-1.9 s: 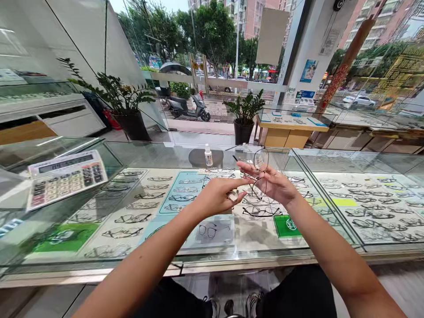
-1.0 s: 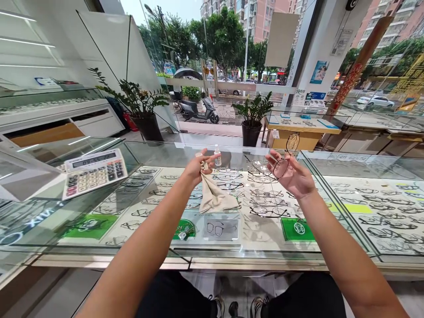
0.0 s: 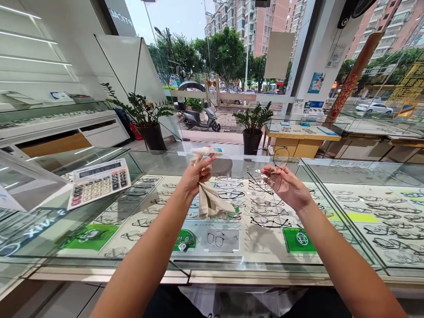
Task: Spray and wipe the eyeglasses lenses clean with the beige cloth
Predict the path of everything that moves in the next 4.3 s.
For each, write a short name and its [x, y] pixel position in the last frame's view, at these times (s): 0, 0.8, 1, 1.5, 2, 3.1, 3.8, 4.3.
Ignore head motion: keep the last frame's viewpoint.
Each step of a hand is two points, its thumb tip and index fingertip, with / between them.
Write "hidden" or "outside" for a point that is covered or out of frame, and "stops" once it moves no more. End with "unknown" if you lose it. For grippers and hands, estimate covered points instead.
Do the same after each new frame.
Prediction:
thin round-framed eyeglasses: [278, 168] [257, 179] [255, 184] [255, 187] [256, 183] [264, 176] [263, 175] [268, 171]
beige cleaning cloth: [211, 199] [222, 212] [224, 214] [224, 218] [230, 223] [186, 189] [184, 185] [181, 180]
small white spray bottle: [208, 152] [228, 179] [231, 185] [231, 186] [242, 197] [187, 157] [199, 165] [201, 170]
left hand: [213, 159]/[210, 152] [231, 172]/[233, 187] [236, 172]/[233, 193] [243, 179]/[235, 194] [253, 197]/[241, 204] [192, 159]/[188, 161] [208, 166]/[198, 168] [170, 144]/[172, 150]
right hand: [280, 172]/[279, 172] [261, 183]/[261, 186] [253, 189]/[255, 192] [251, 193]/[252, 196] [258, 184]/[256, 188] [264, 177]/[265, 179] [265, 176]/[266, 179] [271, 173]/[271, 176]

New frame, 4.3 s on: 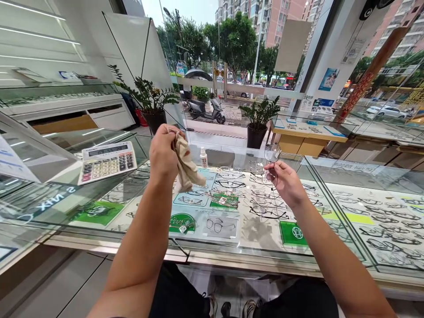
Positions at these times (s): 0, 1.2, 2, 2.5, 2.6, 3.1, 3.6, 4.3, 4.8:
thin round-framed eyeglasses: [271, 163] [278, 170] [283, 168] [274, 169] [272, 169] [267, 169] [266, 167] [320, 46] [280, 72]
beige cleaning cloth: [186, 164] [252, 188] [252, 186] [246, 184] [246, 186] [257, 193] [255, 193] [271, 137] [260, 136]
left hand: [177, 128]/[178, 135] [253, 174]/[253, 171] [249, 168]/[247, 179] [245, 165]/[237, 173] [247, 168]/[239, 176] [258, 188]/[254, 193] [266, 192]/[250, 178] [312, 106]/[297, 108] [281, 101]/[273, 109]
right hand: [274, 165]/[274, 169] [275, 173]/[273, 173] [284, 172]/[280, 171] [273, 167]/[273, 169] [271, 168]/[271, 170] [266, 170]/[268, 173] [264, 173]/[266, 175] [307, 75]/[305, 85] [292, 86]/[286, 98]

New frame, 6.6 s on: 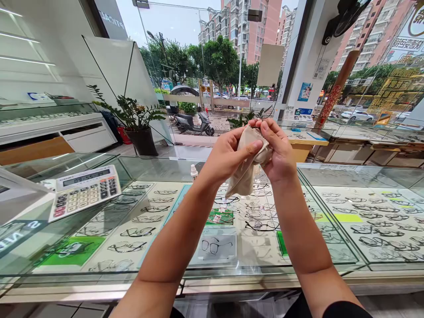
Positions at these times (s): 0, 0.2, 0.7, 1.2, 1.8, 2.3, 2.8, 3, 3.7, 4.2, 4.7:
thin round-framed eyeglasses: [264, 113] [263, 112] [264, 119] [258, 121] [260, 123] [253, 147] [248, 149] [242, 153] [245, 147] [250, 146] [249, 142]
beige cleaning cloth: [248, 161] [248, 159] [247, 165] [249, 161] [250, 161] [231, 165] [223, 161] [225, 164] [238, 163] [243, 163] [241, 159]
left hand: [267, 144]/[263, 137] [263, 132]/[263, 130] [267, 151]/[264, 143] [257, 132]/[259, 139] [254, 129]/[257, 138] [229, 115]/[231, 135] [224, 115]/[221, 138] [227, 115]/[225, 137] [251, 133]/[242, 135] [253, 141]/[242, 136] [252, 133]/[245, 128]
right hand: [261, 123]/[259, 125] [262, 123]/[260, 127] [264, 122]/[262, 128] [259, 123]/[255, 127] [256, 123]/[254, 126] [255, 139]/[255, 144] [245, 146]/[247, 150] [239, 147]/[241, 151] [244, 145]/[244, 148] [249, 145]/[249, 150] [251, 143]/[251, 146]

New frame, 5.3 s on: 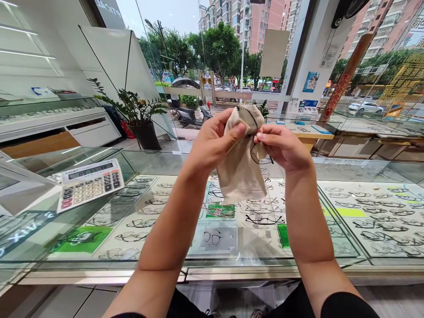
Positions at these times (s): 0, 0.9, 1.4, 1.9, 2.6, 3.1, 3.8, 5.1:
thin round-framed eyeglasses: [254, 135] [256, 137] [262, 137] [248, 102] [244, 104] [249, 103] [248, 100] [246, 100]
beige cleaning cloth: [241, 155] [206, 126] [222, 130] [195, 119] [197, 117] [202, 118] [204, 120] [206, 119]
left hand: [252, 124]/[249, 125] [231, 114]/[221, 108] [255, 147]/[243, 112] [238, 119]/[206, 84] [241, 113]/[211, 89] [239, 113]/[216, 87] [239, 112]/[216, 91] [239, 114]/[214, 93]
right hand: [255, 136]/[256, 141] [256, 127]/[257, 134] [260, 133]/[265, 140] [328, 95]/[301, 122] [265, 122]/[281, 95] [271, 118]/[285, 96] stops

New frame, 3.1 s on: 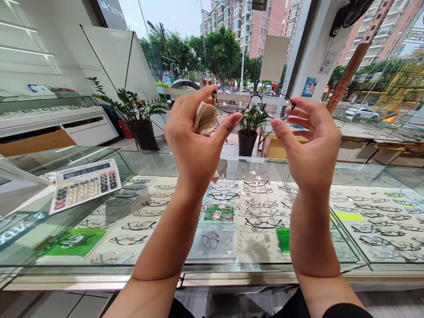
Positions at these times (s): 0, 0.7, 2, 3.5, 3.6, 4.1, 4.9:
left hand: [243, 117]/[221, 90] [243, 116]/[220, 95] [243, 117]/[218, 96] [240, 116]/[209, 85] [240, 115]/[210, 85] [242, 117]/[215, 85] [245, 130]/[212, 92]
right hand: [275, 123]/[288, 101] [277, 123]/[288, 100] [275, 124]/[287, 98] [277, 119]/[286, 100] [279, 117]/[286, 101] [290, 113]/[285, 107] [295, 111]/[285, 113]

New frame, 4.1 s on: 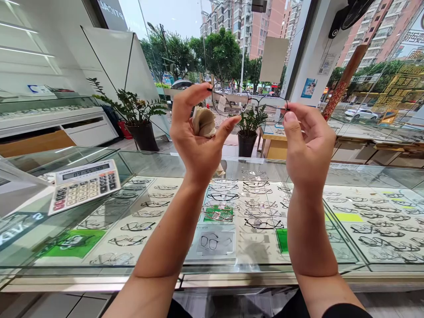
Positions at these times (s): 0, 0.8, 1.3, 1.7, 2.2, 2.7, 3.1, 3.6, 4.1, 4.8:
thin round-framed eyeglasses: [249, 104] [252, 108] [249, 107] [249, 105] [258, 110] [259, 110] [257, 106] [271, 95] [281, 96] [263, 176]
beige cleaning cloth: [204, 124] [204, 126] [204, 127] [206, 126] [212, 125] [214, 126] [211, 129] [225, 182] [222, 187] [202, 166]
left hand: [240, 118]/[213, 87] [243, 131]/[211, 94] [236, 134]/[207, 96] [237, 120]/[213, 90] [247, 126]/[222, 105] [250, 124]/[223, 104] [245, 116]/[217, 108] [241, 110]/[248, 126] [257, 118]/[254, 147] [210, 164]/[206, 169]
right hand: [288, 114]/[283, 108] [293, 113]/[283, 114] [298, 111]/[281, 116] [301, 110]/[286, 110] [304, 107]/[294, 112] [302, 105]/[291, 117] [290, 112]/[284, 111] [266, 123]/[261, 119] [281, 123]/[272, 119] [265, 179]/[264, 180]

